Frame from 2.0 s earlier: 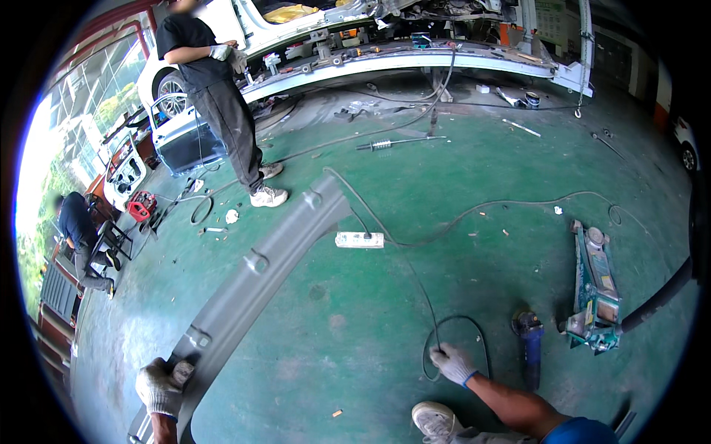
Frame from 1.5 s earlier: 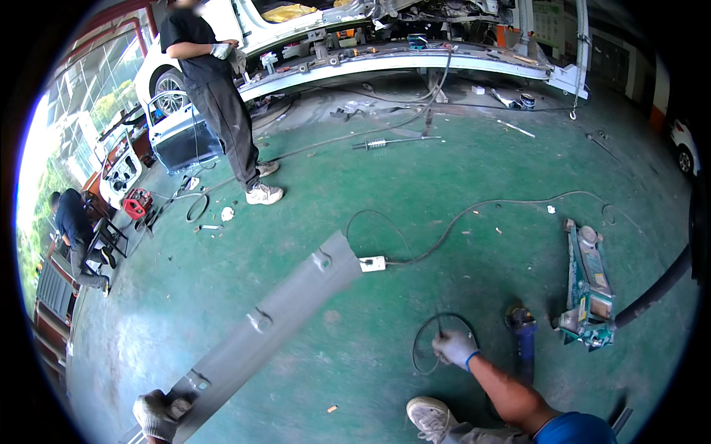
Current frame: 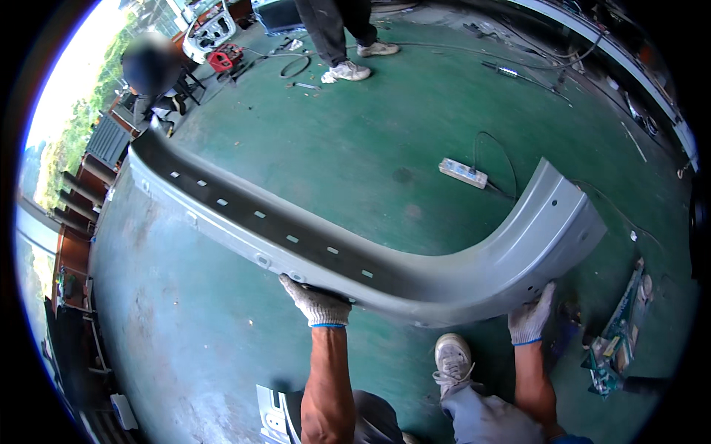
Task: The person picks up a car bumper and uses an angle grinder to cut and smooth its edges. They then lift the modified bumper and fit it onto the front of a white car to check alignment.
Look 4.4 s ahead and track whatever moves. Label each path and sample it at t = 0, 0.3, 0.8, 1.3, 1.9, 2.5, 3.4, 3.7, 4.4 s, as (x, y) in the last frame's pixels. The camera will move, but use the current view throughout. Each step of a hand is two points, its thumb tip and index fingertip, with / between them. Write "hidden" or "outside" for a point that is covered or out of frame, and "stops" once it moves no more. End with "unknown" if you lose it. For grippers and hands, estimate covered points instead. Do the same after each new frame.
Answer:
grey curved metal car body panel: (372, 280) (430, 268) hidden hidden hidden outside outside outside outside
left hand: (277, 277)/(302, 256) (276, 273)/(316, 252) (137, 103)/(219, 139) outside/(398, 6) outside outside outside outside outside
right hand: (555, 284)/(538, 269) (599, 262)/(582, 246) unknown

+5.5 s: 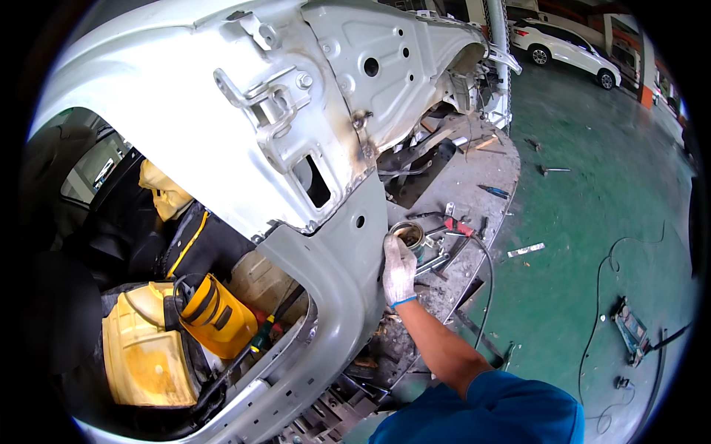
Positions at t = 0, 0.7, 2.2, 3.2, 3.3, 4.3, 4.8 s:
grey curved metal car body panel: (322, 355) (320, 346) (313, 350) (304, 350) (305, 353) (305, 342) (321, 335)
left hand: (238, 441)/(244, 428) (234, 437)/(241, 423) (228, 431)/(235, 419) (233, 416)/(243, 412) (237, 418)/(247, 414) (238, 416)/(242, 429) (244, 429)/(250, 432)
right hand: (388, 238)/(378, 240) (384, 239)/(381, 228) (357, 248)/(386, 214) (383, 230)/(414, 197) (380, 229)/(409, 196) (377, 240)/(405, 199) (338, 277)/(390, 210)

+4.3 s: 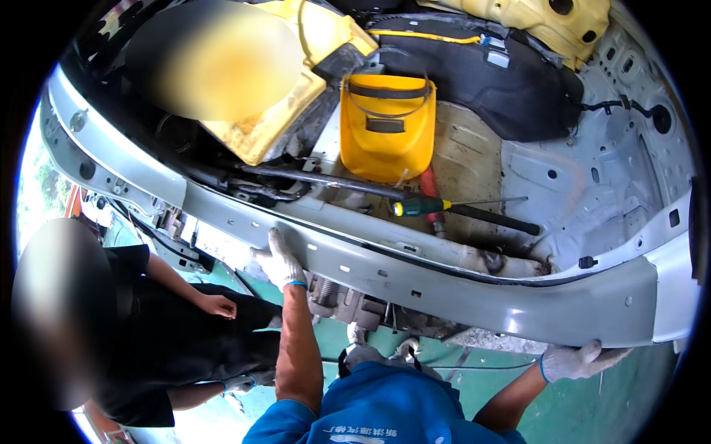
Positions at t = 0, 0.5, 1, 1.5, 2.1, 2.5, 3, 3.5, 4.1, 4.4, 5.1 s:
grey curved metal car body panel: (461, 302) (467, 299) (469, 298) (440, 292) (454, 297) (449, 298) (457, 290) (467, 304) (475, 307) (479, 308) (439, 267)
left hand: (273, 232)/(259, 240) (263, 245)/(263, 248) (279, 231)/(288, 236) (271, 224)/(283, 215) (315, 241)/(339, 231) (316, 236)/(340, 228) (311, 232)/(334, 225) (323, 234)/(325, 219) (328, 235)/(327, 223) (332, 239)/(330, 226) (329, 231)/(326, 221)
right hand: (603, 337)/(632, 339) (576, 337)/(625, 331) (561, 305)/(625, 332) (565, 301)/(629, 330) (566, 308)/(627, 327) (564, 318)/(620, 322) (572, 318)/(613, 310) (589, 319)/(631, 317) (603, 319)/(641, 314) (601, 319)/(642, 313) (530, 304)/(523, 286)

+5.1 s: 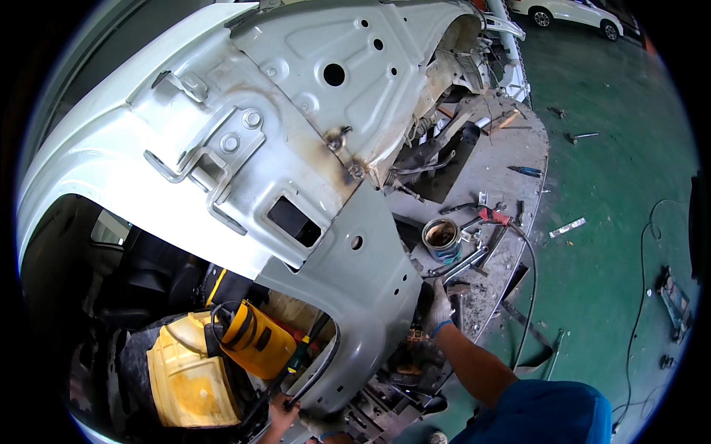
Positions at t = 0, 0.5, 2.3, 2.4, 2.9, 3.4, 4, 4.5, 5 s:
grey curved metal car body panel: (358, 353) (361, 352) (352, 334) (334, 337) (332, 321) (359, 339) (364, 349) (353, 354) (359, 340)
right hand: (435, 279)/(419, 281) (428, 274)/(415, 275) (337, 280)/(375, 212) (341, 283)/(381, 210) (355, 301)/(362, 243) (415, 331)/(407, 334) (416, 318)/(403, 321) (397, 343)/(388, 346) (398, 344)/(391, 342)

